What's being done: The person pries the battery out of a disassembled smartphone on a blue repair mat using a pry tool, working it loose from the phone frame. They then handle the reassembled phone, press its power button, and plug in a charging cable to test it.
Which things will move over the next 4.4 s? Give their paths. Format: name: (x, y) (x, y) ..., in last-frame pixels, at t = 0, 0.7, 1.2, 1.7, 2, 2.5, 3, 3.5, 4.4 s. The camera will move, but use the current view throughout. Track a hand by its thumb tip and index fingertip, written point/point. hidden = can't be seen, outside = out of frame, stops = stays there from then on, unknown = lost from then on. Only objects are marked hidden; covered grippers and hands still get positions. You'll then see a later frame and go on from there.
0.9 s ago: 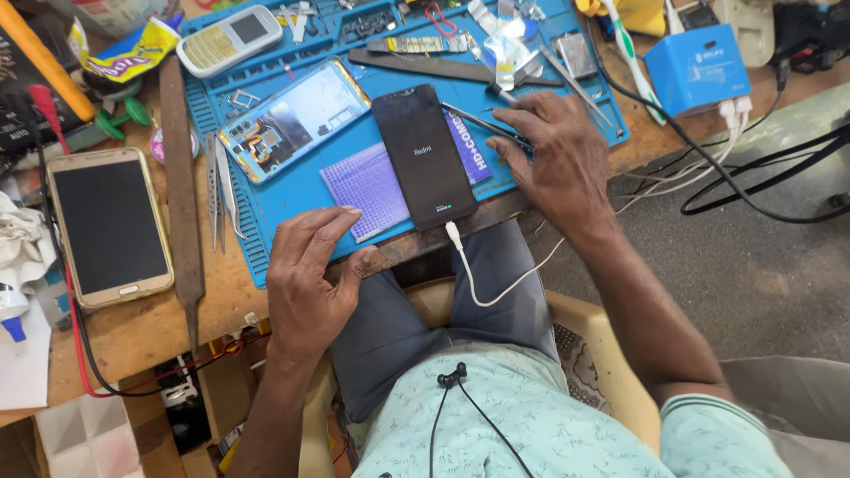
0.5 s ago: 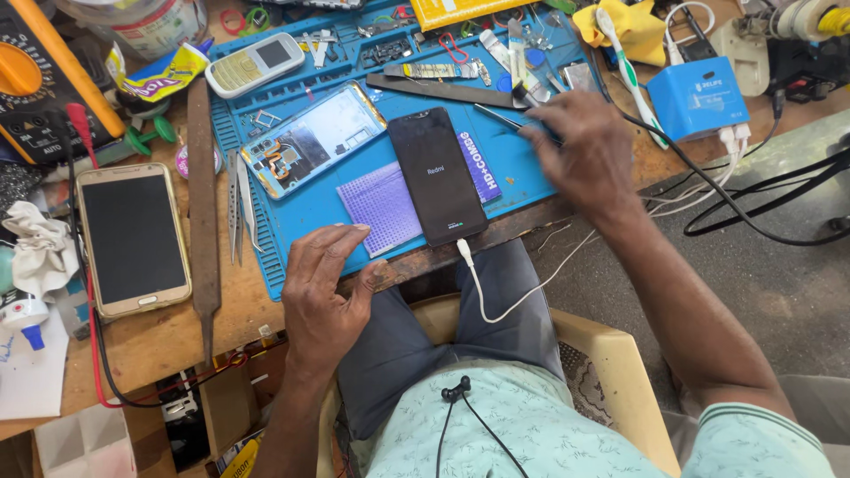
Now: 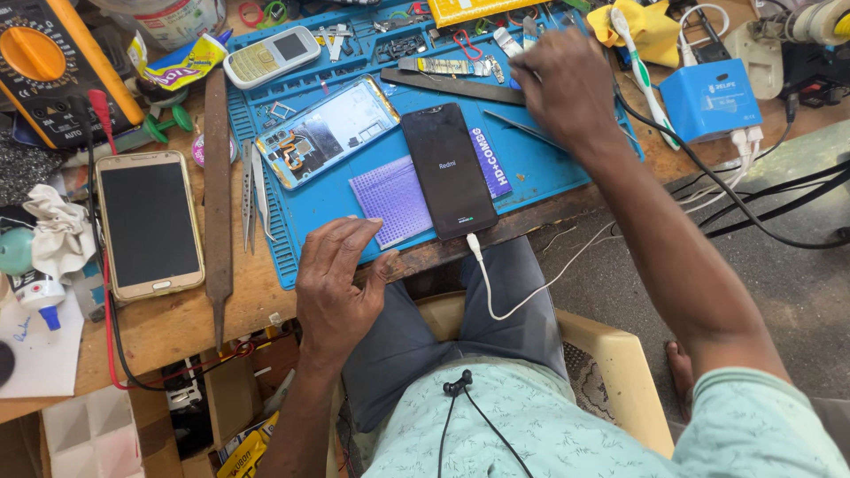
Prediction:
small metallic scrap piece: (515, 56) (509, 42) (500, 57) (382, 336) hidden hidden hidden hidden hidden
left hand: (391, 252)/(376, 223) (397, 252)/(381, 221) (399, 248)/(384, 221) (377, 362)/(370, 346) outside unknown
right hand: (513, 79)/(517, 73) (519, 54)/(519, 40) (504, 74)/(502, 63) (404, 324)/(378, 324) (358, 368)/(335, 361) (378, 338)/(360, 334) (381, 332)/(363, 328) (396, 333)/(377, 328) (435, 319)/(419, 305)

